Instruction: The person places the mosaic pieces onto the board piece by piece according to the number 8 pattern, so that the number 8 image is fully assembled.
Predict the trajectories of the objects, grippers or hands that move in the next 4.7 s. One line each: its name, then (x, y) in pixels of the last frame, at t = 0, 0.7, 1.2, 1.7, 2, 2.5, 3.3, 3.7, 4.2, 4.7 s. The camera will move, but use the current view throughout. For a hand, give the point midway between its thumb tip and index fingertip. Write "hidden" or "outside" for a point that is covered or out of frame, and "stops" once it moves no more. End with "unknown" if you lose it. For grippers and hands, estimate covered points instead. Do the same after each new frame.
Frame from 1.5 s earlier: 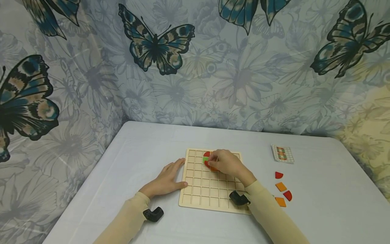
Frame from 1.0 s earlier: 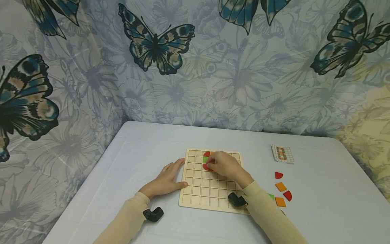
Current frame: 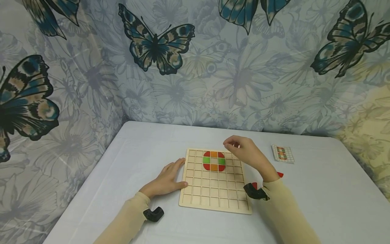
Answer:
red quarter-circle tile: (280, 175) (280, 175) (280, 175) (280, 175) (279, 174) (277, 172) (264, 158) (251, 153) (235, 153) (229, 162)
right hand: (229, 147) (259, 153) (276, 161) (284, 171) (283, 176) (280, 175) (266, 161) (253, 156) (239, 156) (232, 165)

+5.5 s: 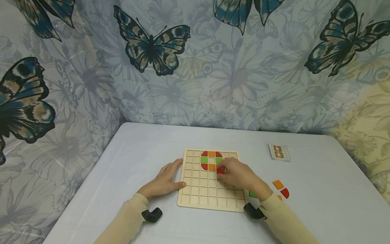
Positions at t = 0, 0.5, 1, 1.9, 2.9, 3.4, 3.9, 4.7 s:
orange square tile: (278, 184) (278, 184) (278, 184) (278, 184) (278, 184) (278, 184) (278, 182) (263, 163)
right hand: (223, 175) (223, 176) (223, 177) (240, 161) (283, 174) (286, 182) (285, 186) (270, 165)

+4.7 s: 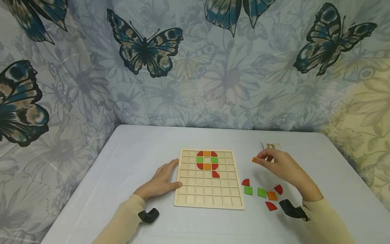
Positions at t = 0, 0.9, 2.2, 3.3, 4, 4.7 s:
orange square tile: (256, 160) (227, 151) (212, 166) (207, 173) stops
right hand: (263, 162) (234, 153) (216, 167) (213, 173) (214, 169) (245, 168)

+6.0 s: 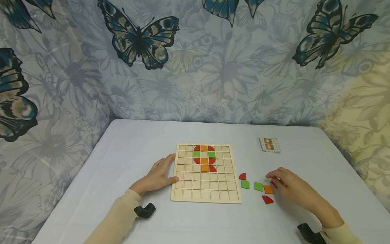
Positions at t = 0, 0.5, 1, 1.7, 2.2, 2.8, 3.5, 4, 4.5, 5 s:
red quarter-circle tile: (275, 184) (275, 183) (274, 181) (272, 181) (269, 173) (247, 151) (219, 147) (208, 149) (201, 155) (198, 160)
right hand: (275, 182) (282, 183) (279, 186) (277, 183) (275, 176) (252, 155) (225, 151) (213, 152) (206, 158) (203, 163)

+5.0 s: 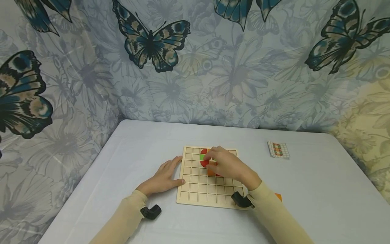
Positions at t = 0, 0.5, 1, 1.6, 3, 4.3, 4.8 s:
red quarter-circle tile: (205, 163) (203, 169) (204, 171) stops
right hand: (211, 166) (207, 172) (209, 174) (208, 175) (231, 161) (272, 190) (271, 195)

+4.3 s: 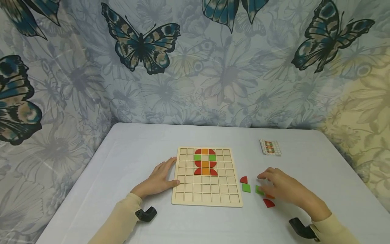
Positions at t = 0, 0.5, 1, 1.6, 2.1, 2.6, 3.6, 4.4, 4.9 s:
green square tile: (260, 190) (259, 189) (258, 188) (253, 178) (241, 166) (229, 161) (218, 164) (214, 173) (214, 177)
right hand: (264, 186) (264, 191) (263, 192) (257, 180) (247, 169) (237, 163) (226, 165) (221, 172) (221, 177)

